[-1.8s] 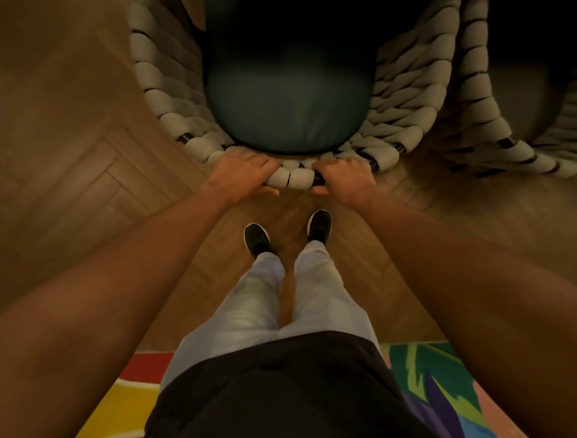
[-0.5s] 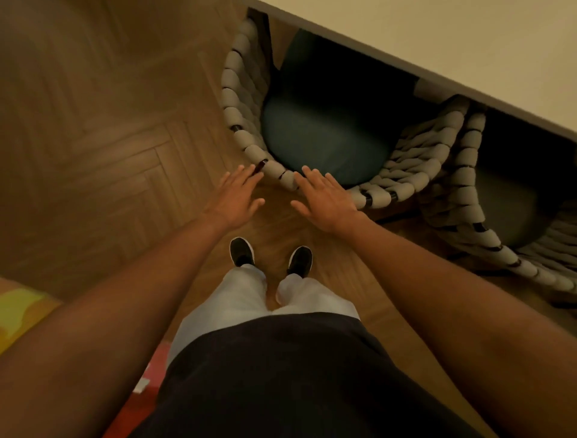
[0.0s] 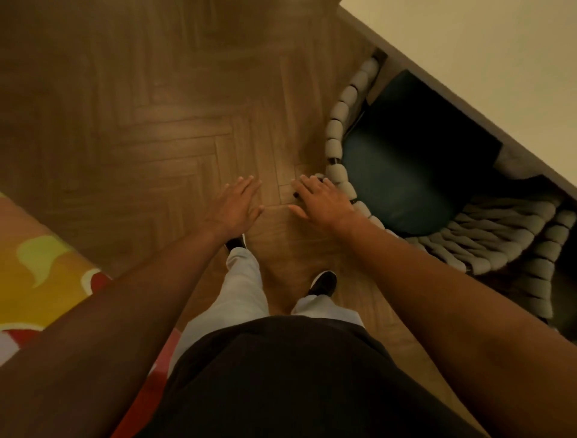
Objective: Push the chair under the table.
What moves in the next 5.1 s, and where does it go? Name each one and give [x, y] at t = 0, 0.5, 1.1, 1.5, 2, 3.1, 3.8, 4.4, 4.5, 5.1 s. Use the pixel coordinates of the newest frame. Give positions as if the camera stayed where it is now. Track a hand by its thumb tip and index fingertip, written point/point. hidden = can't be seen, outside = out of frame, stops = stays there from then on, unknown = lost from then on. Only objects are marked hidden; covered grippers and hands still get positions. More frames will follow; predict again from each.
left hand: [262, 206]/[257, 181] [196, 125]/[195, 104] outside outside outside outside outside outside outside outside
right hand: [290, 205]/[295, 179] [224, 121]/[238, 106] outside outside outside outside outside outside outside outside

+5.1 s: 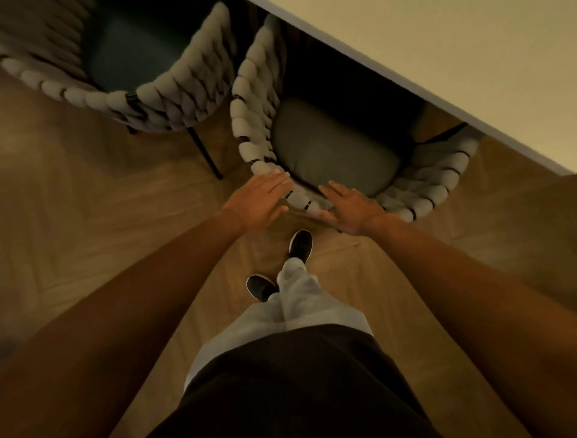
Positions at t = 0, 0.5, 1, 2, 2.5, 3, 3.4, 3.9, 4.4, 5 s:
woven chair with green seat: [135, 54] [135, 54] [135, 54] [135, 54] [135, 54] [135, 54] [135, 54] [135, 54] [135, 54] [126, 40]
left hand: [285, 208]/[289, 184] [303, 219]/[310, 194] [297, 213]/[304, 191] [296, 207]/[299, 186] [280, 193]/[283, 168] [186, 188]/[182, 164] [79, 196]/[77, 172] [20, 161]/[19, 139] [2, 78]/[6, 56] [18, 79]/[46, 69]
right hand: [317, 211]/[322, 184] [326, 224]/[331, 201] [316, 223]/[332, 212] [313, 215]/[328, 205] [303, 208]/[314, 181] [214, 193]/[223, 164] [103, 187]/[116, 160] [38, 137]/[48, 113] [27, 85]/[44, 67] [50, 98]/[82, 93]

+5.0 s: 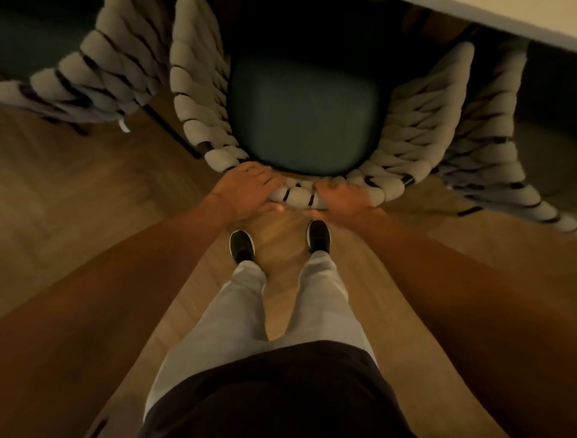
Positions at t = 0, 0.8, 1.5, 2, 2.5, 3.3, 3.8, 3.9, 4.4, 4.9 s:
woven chair with green seat and tag: [54, 50] [54, 50] [54, 50] [54, 50] [54, 50] [54, 50] [54, 50] [54, 50] [54, 50] [50, 35]
left hand: [282, 206]/[278, 179] [284, 193]/[282, 166] [286, 194]/[284, 167] [292, 195]/[290, 168] [208, 210]/[197, 177] outside outside outside outside outside
right hand: [305, 212]/[319, 192] [315, 199]/[327, 183] [320, 201]/[328, 186] [310, 204]/[317, 170] [248, 215]/[244, 170] outside outside outside outside/[2, 81] outside/[4, 97]

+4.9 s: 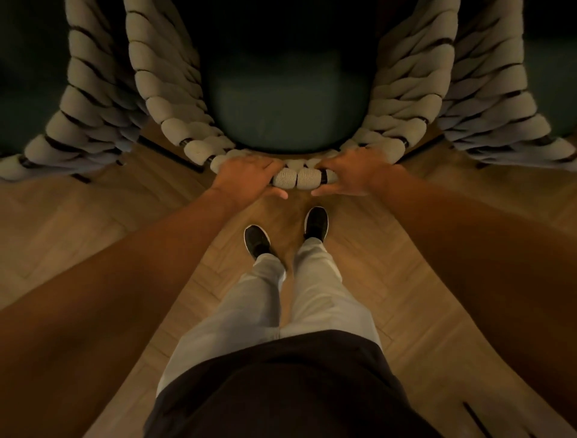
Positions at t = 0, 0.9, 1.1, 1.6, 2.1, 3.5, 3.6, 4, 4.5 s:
woven chair with green seat: [45, 99] [45, 99] [45, 99] [45, 99] [45, 99] [25, 93] [28, 97] [34, 95] [42, 92]
left hand: [286, 195]/[277, 163] [301, 179]/[290, 147] [294, 180]/[287, 148] [194, 210]/[175, 179] [54, 286]/[33, 259] outside outside outside outside
right hand: [312, 191]/[316, 162] [324, 179]/[328, 143] [324, 184]/[320, 146] [236, 194]/[223, 154] [80, 255]/[64, 217] outside outside outside outside

